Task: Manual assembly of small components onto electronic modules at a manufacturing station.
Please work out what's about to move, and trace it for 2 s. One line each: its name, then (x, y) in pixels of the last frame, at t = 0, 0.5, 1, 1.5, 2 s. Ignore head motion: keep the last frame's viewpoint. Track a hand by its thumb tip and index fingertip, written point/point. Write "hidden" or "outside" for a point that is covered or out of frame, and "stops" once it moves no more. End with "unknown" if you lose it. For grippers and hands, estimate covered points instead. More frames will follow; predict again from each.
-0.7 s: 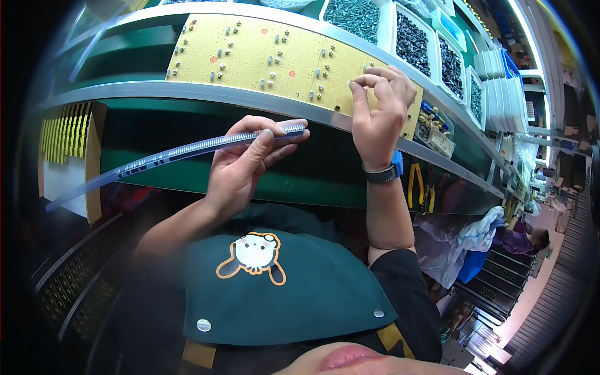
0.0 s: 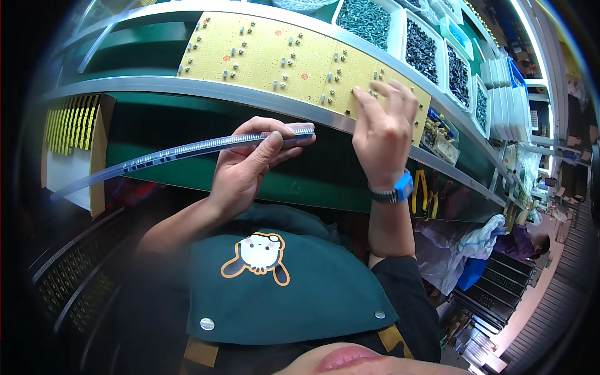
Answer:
long clear plastic component tube: (179, 153) (166, 153) (164, 164) (158, 166) (149, 172)
small black chip: hidden (302, 131) (359, 68) (353, 69) (345, 70)
left hand: (275, 139)/(290, 132) (264, 140)/(278, 133) (256, 136)/(271, 133) (256, 140)/(272, 134) (249, 149)/(261, 141)
right hand: (362, 103)/(361, 92) (305, 137)/(304, 130) (361, 71)/(362, 70) (363, 84)/(360, 69) (292, 136)/(287, 130)

